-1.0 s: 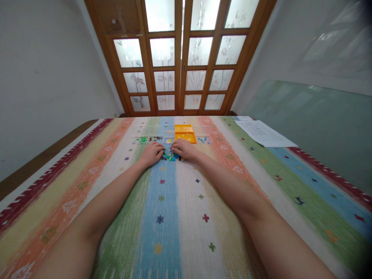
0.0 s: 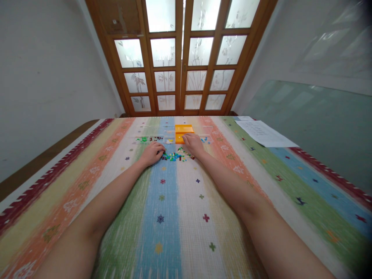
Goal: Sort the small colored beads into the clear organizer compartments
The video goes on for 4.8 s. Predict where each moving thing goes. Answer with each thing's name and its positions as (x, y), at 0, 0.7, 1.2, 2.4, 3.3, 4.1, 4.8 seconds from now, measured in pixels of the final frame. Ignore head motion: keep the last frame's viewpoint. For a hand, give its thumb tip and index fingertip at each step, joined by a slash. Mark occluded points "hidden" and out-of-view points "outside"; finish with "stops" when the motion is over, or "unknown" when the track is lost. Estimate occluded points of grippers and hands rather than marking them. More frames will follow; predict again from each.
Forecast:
pile of small colored beads: (177, 157) (168, 156) (169, 157) (171, 156) (164, 156) stops
left hand: (163, 151)/(167, 153) (160, 149)/(162, 150) (161, 150)/(163, 151) (157, 147)/(159, 149) stops
right hand: (183, 136)/(182, 140) (168, 153)/(165, 154) (168, 152)/(165, 153) (174, 145)/(173, 146) (166, 156)/(162, 154) stops

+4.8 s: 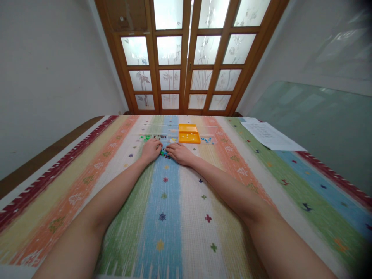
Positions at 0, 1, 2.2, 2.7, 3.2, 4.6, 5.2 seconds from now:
pile of small colored beads: (166, 154) (173, 154) stops
left hand: (161, 146)/(163, 148) (163, 149)/(164, 150) (156, 134)/(156, 134) (160, 151)/(160, 151) (160, 153)/(160, 153) (156, 143)/(156, 145) (156, 150)/(157, 151)
right hand: (168, 154)/(164, 152) (184, 138)/(183, 139) (177, 143)/(176, 144) (176, 143)/(176, 145) (176, 144)/(176, 146) stops

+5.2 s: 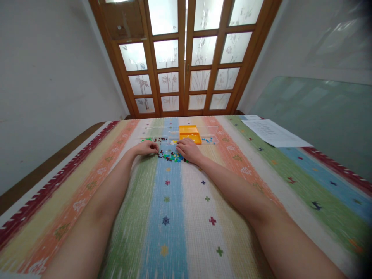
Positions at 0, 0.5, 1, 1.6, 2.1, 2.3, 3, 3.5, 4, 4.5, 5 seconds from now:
pile of small colored beads: (173, 157) (173, 157) (167, 156) (161, 155) (160, 155) (160, 155) (160, 155) (176, 157) stops
left hand: (158, 153)/(158, 153) (161, 142)/(160, 143) (154, 137)/(155, 135) (155, 139)/(158, 139) (158, 141)/(161, 141) (158, 142)/(162, 142) (159, 143)/(162, 142) (160, 144)/(163, 144) (161, 146)/(164, 146) (162, 153)/(164, 153) (163, 152)/(163, 153)
right hand: (176, 148)/(176, 150) (176, 148)/(176, 150) (172, 155)/(170, 156) (164, 166)/(158, 161) (165, 165)/(160, 164) (164, 165)/(160, 163) (164, 167)/(158, 163) (172, 149)/(169, 149) unknown

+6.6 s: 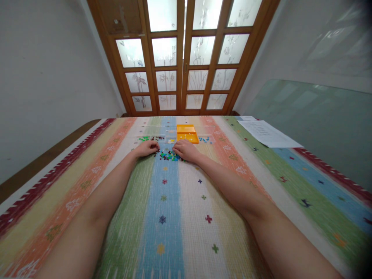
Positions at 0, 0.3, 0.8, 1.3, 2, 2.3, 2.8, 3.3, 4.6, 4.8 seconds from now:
pile of small colored beads: (171, 156) (166, 156) (163, 155) (163, 155) (168, 156) (164, 156) (169, 156) stops
left hand: (158, 151)/(159, 151) (159, 152)/(160, 152) (157, 143)/(158, 143) (154, 139)/(153, 140) (158, 142)/(158, 142) (158, 142)/(159, 143) (161, 146)/(161, 146) stops
right hand: (173, 150)/(173, 152) (169, 155)/(163, 153) (166, 157)/(161, 154) (166, 157)/(161, 154) (170, 150)/(165, 147) (167, 155)/(162, 153) (169, 151)/(165, 148) (172, 148)/(168, 145) (169, 151)/(164, 150) (180, 139)/(176, 137)

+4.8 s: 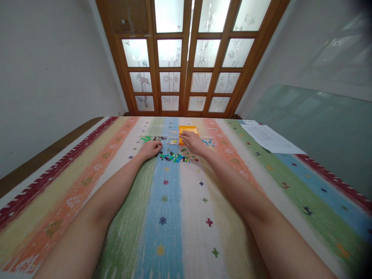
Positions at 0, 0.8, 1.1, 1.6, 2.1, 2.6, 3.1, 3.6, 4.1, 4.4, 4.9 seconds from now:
right hand: (182, 140)/(178, 138) (202, 144)/(200, 145) (198, 159)/(198, 157) (199, 157)/(196, 156) (194, 138)/(191, 135) (191, 161)/(191, 161) (188, 159)/(186, 158) (178, 138)/(177, 137) (177, 154)/(176, 155) stops

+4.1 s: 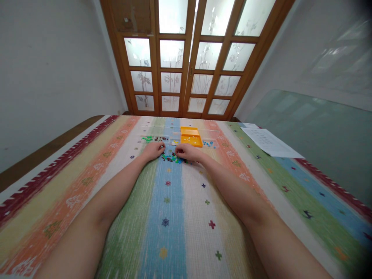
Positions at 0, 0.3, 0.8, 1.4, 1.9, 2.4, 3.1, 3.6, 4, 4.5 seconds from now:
right hand: (178, 155)/(177, 156) (179, 155)/(177, 156) (178, 157)/(175, 157) (180, 149)/(179, 148) (180, 141)/(181, 139) (191, 149)/(190, 150) (199, 160)/(197, 159) (198, 160)/(197, 158) (200, 158)/(198, 157) (196, 151)/(193, 150)

